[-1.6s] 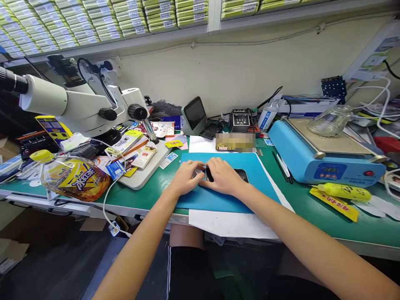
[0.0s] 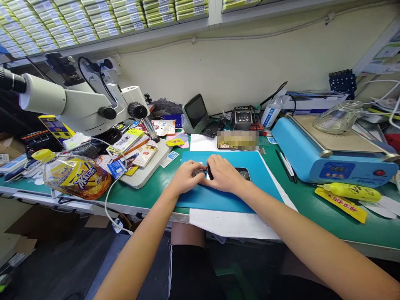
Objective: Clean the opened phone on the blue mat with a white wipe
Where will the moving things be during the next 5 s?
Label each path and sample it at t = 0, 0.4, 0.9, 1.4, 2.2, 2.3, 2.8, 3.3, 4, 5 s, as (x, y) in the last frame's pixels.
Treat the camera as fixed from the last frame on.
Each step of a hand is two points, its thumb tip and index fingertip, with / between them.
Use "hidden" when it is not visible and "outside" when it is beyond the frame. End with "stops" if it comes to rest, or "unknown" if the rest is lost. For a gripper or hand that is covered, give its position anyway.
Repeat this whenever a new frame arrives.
white wipe: hidden hidden hidden hidden hidden hidden hidden (199, 173) (242, 171) (239, 170)
clear glass screen protector: hidden hidden hidden hidden hidden hidden (260, 167) (279, 189) stops
left hand: (202, 173)/(208, 171) (202, 173)/(208, 172) (203, 173)/(207, 172) (203, 173)/(207, 172) (203, 173)/(208, 172) (204, 172)/(208, 172) (200, 170)/(205, 169) (200, 178)/(202, 177) (278, 209)/(258, 177) (272, 206)/(253, 175)
right hand: (199, 176)/(208, 169) (199, 179)/(205, 164) (203, 180)/(208, 170) (204, 178)/(208, 171) (206, 173)/(207, 168) (206, 173)/(206, 167) (262, 147)/(255, 142) (310, 197)/(307, 181) (309, 200)/(308, 185) (302, 200)/(304, 183)

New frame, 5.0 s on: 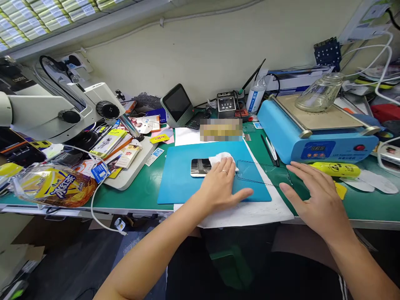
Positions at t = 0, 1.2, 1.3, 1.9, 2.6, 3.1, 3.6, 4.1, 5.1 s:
white wipe: (222, 159) (208, 169) (201, 162) (214, 159) (224, 164) (201, 158) (192, 163) (192, 166) (205, 169)
left hand: (253, 192)/(237, 163) (231, 196)/(220, 167) (227, 185)/(216, 161) (240, 184)/(225, 159) (257, 195)/(241, 166) (232, 175)/(213, 155) (219, 179)/(206, 158) (221, 186)/(205, 163) (191, 169)/(194, 159)
right hand: (283, 183)/(285, 165) (284, 183)/(286, 164) (283, 183)/(286, 164) (285, 182)/(288, 164) (284, 182)/(288, 163) (284, 182)/(287, 164) (283, 181)/(287, 161) (281, 181)/(285, 161) (203, 193)/(209, 165)

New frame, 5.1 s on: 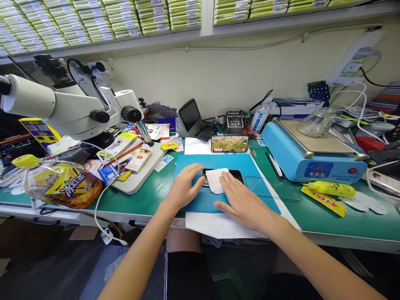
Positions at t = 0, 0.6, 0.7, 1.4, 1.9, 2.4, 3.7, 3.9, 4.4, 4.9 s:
white wipe: (216, 180) (216, 183) (224, 180) (216, 175) (231, 177) (227, 182) (216, 172) (208, 179) (205, 177) (209, 173)
left hand: (205, 179)/(207, 169) (201, 175)/(203, 166) stops
right hand: (216, 203)/(219, 177) (217, 213)/(216, 182) (222, 205)/(223, 178) (210, 199)/(214, 171) (226, 200)/(231, 173) (225, 209)/(227, 179) (210, 192)/(216, 168) (205, 197)/(206, 175) (198, 203)/(202, 174) (202, 194)/(210, 169)

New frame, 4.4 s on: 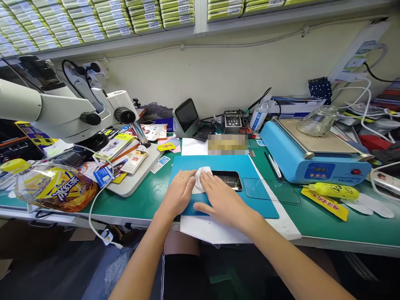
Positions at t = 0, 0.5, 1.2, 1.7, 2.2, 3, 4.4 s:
white wipe: (201, 178) (205, 174) (205, 184) (204, 181) (203, 180) (228, 181) (200, 175)
right hand: (193, 206)/(199, 176) (197, 197)/(207, 170) (203, 211)/(204, 179) (201, 209)/(203, 177) (197, 211)/(200, 176) (224, 206)/(226, 176) (187, 206)/(193, 174)

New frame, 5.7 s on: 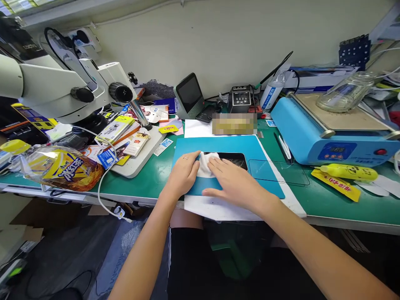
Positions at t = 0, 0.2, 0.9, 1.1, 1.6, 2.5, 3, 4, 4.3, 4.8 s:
white wipe: (208, 164) (231, 164) (208, 159) (207, 157) (214, 173) (203, 187) (201, 185) (198, 181) (195, 178) (195, 178)
clear glass screen protector: (279, 172) (279, 172) (279, 172) (279, 172) (279, 172) (279, 174) (267, 177) (228, 163) (226, 162) (224, 163)
left hand: (198, 162)/(203, 153) (200, 161)/(205, 153) (200, 161)/(206, 153) (199, 161)/(205, 153) (199, 161)/(204, 153) (192, 170)/(198, 164) (249, 208)/(239, 170) (189, 166)/(197, 166) (201, 163)/(204, 154) (211, 171)/(210, 153)
right hand: (202, 193)/(206, 163) (227, 190)/(230, 162) (203, 184)/(205, 158) (199, 179)/(201, 156) (225, 173)/(216, 175) (278, 185)/(268, 157) (294, 187)/(285, 137) (244, 171)/(242, 151) (241, 172)/(238, 153) (240, 171)/(235, 153)

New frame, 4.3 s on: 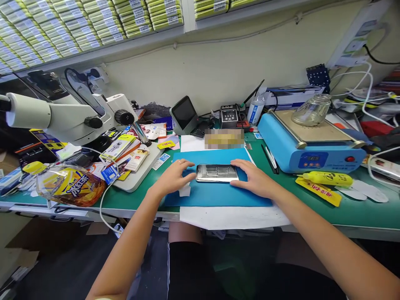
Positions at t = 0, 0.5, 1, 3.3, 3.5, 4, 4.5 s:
left hand: (192, 175)/(196, 166) (202, 182)/(202, 165) (202, 180)/(202, 165) unknown

